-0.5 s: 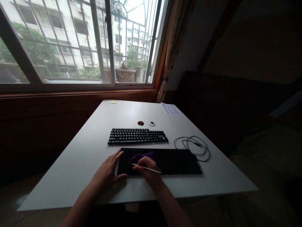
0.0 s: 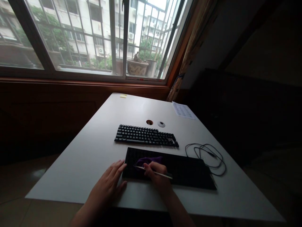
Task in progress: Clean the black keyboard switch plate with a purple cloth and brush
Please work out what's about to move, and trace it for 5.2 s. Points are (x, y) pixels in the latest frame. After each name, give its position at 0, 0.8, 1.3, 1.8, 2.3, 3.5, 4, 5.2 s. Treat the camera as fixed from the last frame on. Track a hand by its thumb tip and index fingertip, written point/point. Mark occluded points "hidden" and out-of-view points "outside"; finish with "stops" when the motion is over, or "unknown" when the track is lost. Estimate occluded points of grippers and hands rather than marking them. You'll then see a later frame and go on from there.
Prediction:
small wooden-handled brush: (154, 172) (149, 165) (145, 166) (147, 169) (155, 172) (139, 160) (137, 156) (139, 141)
purple cloth: (147, 161) (136, 162) (132, 161) (135, 161) (142, 161) (128, 157) (128, 159) (133, 157)
left hand: (124, 180)/(127, 165) (119, 184)/(129, 175) stops
right hand: (145, 165)/(147, 175) (139, 163)/(141, 170) (136, 164)/(137, 169) (138, 167)/(138, 171) (145, 168)/(145, 173) (130, 160)/(137, 168) (129, 153)/(137, 159) (131, 139)/(138, 147)

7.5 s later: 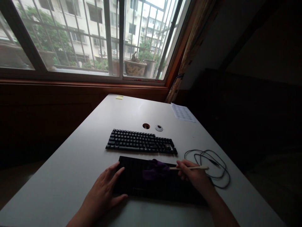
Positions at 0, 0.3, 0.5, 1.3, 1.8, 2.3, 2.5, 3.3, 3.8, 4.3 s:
small wooden-handled brush: (189, 168) (189, 169) (168, 166) (186, 172) (167, 168) (190, 173) (169, 168) (188, 169) (186, 172) (206, 174)
purple cloth: (157, 170) (161, 172) (151, 169) (158, 170) (145, 167) (161, 171) (151, 166) (161, 171) (161, 172) (169, 174)
right hand: (177, 161)/(176, 170) (176, 163)/(176, 171) (156, 161)/(158, 171) (172, 165)/(174, 175) (158, 162)/(161, 174) (176, 165)/(178, 176) (159, 161)/(162, 173) (177, 162)/(179, 174) (178, 166)/(178, 177) (195, 167)/(194, 174)

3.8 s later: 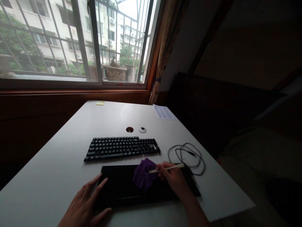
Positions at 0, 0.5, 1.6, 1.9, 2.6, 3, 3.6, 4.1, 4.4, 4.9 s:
small wooden-handled brush: (167, 168) (184, 166) (155, 165) (142, 166) (139, 172) (135, 172) (129, 169) (134, 160) (129, 162) (131, 160)
purple cloth: (145, 174) (153, 173) (141, 173) (133, 178) (130, 177) (126, 177) stops
right hand: (159, 164)/(161, 175) (175, 162)/(175, 169) (146, 164)/(146, 170) (133, 166)/(134, 172) (128, 170)/(129, 176) (126, 167)/(127, 175) (121, 165)/(124, 173) (123, 159)/(126, 171) stops

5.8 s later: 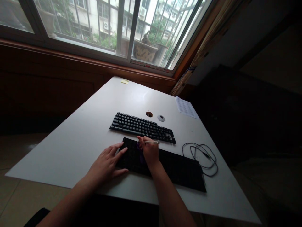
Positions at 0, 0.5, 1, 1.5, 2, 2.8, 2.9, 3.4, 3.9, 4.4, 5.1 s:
small wooden-handled brush: (149, 143) (151, 142) (144, 143) (147, 140) (147, 141) (148, 141) (148, 139) (143, 145) (139, 148) (145, 139) (142, 134)
purple cloth: (140, 151) (140, 152) (137, 148) (137, 146) (138, 146) (138, 146) (137, 147) (136, 144) (144, 141) (135, 146) (134, 146)
right hand: (139, 137)/(140, 146) (140, 138)/(140, 148) (136, 139)/(138, 146) (139, 136)/(139, 145) (139, 137)/(139, 145) (139, 136)/(139, 145) (138, 137)/(139, 146) (133, 140)/(135, 148) (131, 141)/(132, 147) (134, 136)/(136, 145) (134, 133)/(135, 144)

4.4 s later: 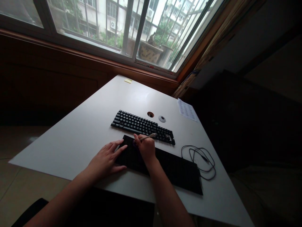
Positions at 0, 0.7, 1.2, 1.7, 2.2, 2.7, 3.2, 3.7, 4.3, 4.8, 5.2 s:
small wooden-handled brush: (145, 137) (143, 133) (142, 134) (143, 135) (144, 137) (139, 131) (136, 127) (137, 133) (146, 147) (141, 148) (147, 156)
purple cloth: (135, 144) (134, 144) (134, 144) (134, 144) (134, 143) (133, 144) (149, 150) (144, 146) (139, 141) (141, 140) (142, 142)
right hand: (135, 134)/(136, 143) (135, 131)/(135, 142) (134, 132)/(135, 143) (135, 133)/(135, 143) (133, 136)/(135, 146) (131, 132)/(133, 143) (130, 131)/(131, 140) (129, 137)/(133, 147) (134, 142)/(135, 151) (131, 143)/(134, 150) (136, 149)/(136, 148)

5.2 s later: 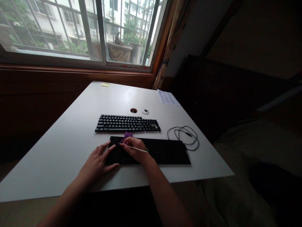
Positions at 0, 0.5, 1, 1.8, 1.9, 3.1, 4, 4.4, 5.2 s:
small wooden-handled brush: (134, 148) (138, 143) (131, 135) (128, 133) (129, 133) (125, 129) (123, 126) (121, 124) (123, 126)
purple cloth: (127, 137) (129, 143) (125, 145) (124, 146) (124, 146) (117, 141) stops
right hand: (123, 144)/(123, 144) (128, 138)/(129, 144) (121, 133)/(124, 140) (117, 134)/(123, 141) (117, 133)/(123, 140) (114, 131)/(118, 140) (115, 129)/(117, 139) stops

